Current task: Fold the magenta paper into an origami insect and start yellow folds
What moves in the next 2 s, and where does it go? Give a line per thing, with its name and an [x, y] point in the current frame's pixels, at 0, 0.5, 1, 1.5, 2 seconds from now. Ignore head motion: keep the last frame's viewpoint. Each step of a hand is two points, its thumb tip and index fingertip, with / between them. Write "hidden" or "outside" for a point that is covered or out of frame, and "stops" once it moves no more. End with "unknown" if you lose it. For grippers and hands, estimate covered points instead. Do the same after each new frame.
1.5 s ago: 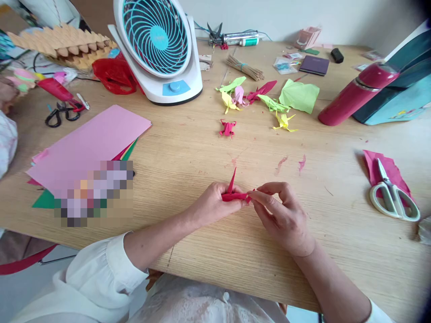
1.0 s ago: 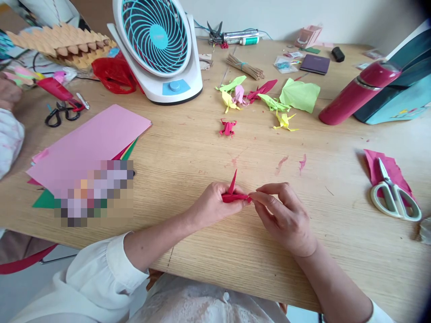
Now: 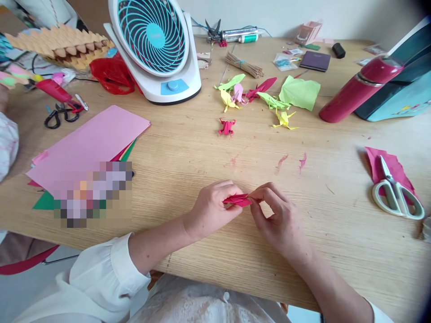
magenta origami insect: [236, 199] [234, 196] [228, 189] stops

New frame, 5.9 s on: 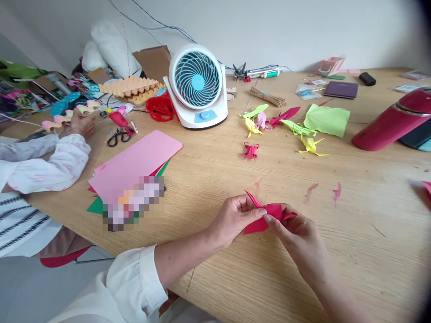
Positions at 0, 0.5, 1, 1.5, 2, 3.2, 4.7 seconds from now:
magenta origami insect: [267, 215] [271, 217] [281, 222] [280, 226] [281, 221] [283, 225] [291, 233]
left hand: [271, 211]/[261, 212] [268, 211]/[262, 211] [264, 215]/[274, 215] [268, 226]/[271, 229] [269, 217]/[265, 219] [278, 219]/[267, 225] [267, 228]/[278, 228]
right hand: [263, 216]/[262, 215] [266, 215]/[263, 215] [273, 215]/[273, 222] [265, 225]/[275, 233] [270, 225]/[274, 231] [270, 224]/[273, 231] [278, 234]/[285, 244]

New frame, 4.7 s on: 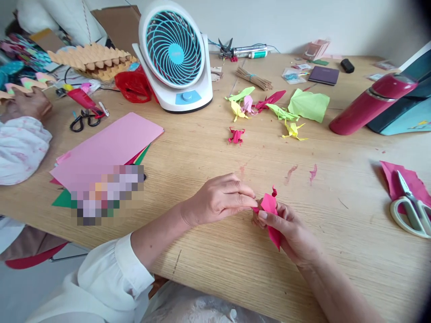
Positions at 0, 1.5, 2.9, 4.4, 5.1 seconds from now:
left hand: [249, 209]/[259, 208] [249, 199]/[253, 203] [246, 203]/[247, 209] [251, 208]/[261, 212] [255, 209]/[256, 213]
right hand: [258, 213]/[265, 222] [254, 211]/[271, 221] [247, 211]/[266, 220] [262, 203]/[264, 211] [259, 206]/[263, 217]

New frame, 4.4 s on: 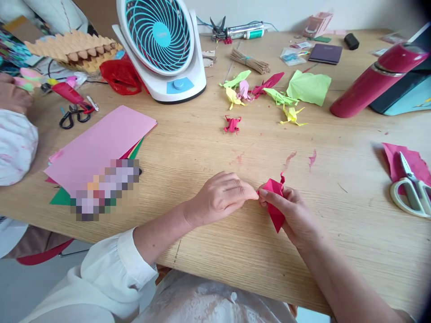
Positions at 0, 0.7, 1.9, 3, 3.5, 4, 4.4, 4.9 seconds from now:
magenta origami insect: [273, 199] [272, 198] [267, 196] [262, 199] [265, 197] [260, 194] [255, 191] [250, 188]
left hand: [248, 196]/[258, 200] [252, 197]/[253, 201] [253, 192]/[245, 187] [245, 191]/[258, 181] [245, 184]/[251, 170] [251, 186]/[246, 188] [247, 178]/[245, 188] [249, 186]/[244, 186]
right hand: [258, 191]/[262, 199] [256, 194]/[260, 204] [249, 198]/[263, 204] [246, 199]/[252, 199] [253, 193]/[253, 187] [247, 195]/[246, 184] [252, 190]/[246, 189] [244, 196]/[240, 189]

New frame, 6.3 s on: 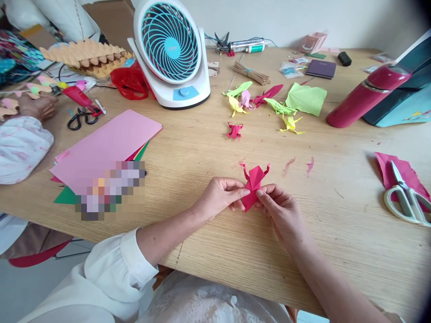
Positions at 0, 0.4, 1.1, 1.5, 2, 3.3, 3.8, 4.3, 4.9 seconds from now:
magenta origami insect: [253, 186] [247, 176] [243, 172] [243, 171] [242, 170] [256, 213] [242, 184] [240, 182] [239, 177]
left hand: [253, 191]/[250, 195] [249, 181]/[245, 186] [253, 184]/[244, 191] [251, 183]/[245, 187] [250, 181]/[245, 187] [255, 207]/[263, 204] [256, 193]/[256, 193] [253, 190]/[252, 192] [252, 188]/[250, 190]
right hand: [258, 190]/[257, 195] [245, 201]/[248, 203] [248, 198]/[248, 198] [249, 198]/[247, 199] [246, 197]/[246, 195] [262, 193]/[260, 189] [257, 195]/[256, 190] [253, 197]/[254, 194] [253, 195]/[252, 193]

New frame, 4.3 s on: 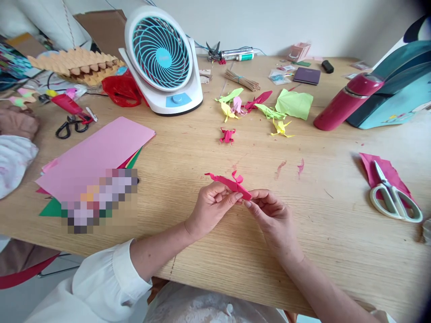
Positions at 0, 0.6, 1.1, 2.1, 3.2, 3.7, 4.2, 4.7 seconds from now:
magenta origami insect: [233, 187] [232, 182] [235, 178] [239, 180] [239, 182] [247, 195] [248, 195] [244, 189]
left hand: [245, 195]/[245, 196] [245, 192]/[243, 195] [243, 191]/[239, 197] [245, 193]/[241, 198] [241, 189]/[234, 204] [248, 197]/[244, 199] stops
right hand: [246, 202]/[247, 198] [245, 199]/[245, 197] [243, 200]/[243, 198] [236, 206]/[243, 209] [254, 196]/[252, 205] [255, 194]/[253, 202] [253, 194]/[252, 195] [244, 203]/[243, 190]

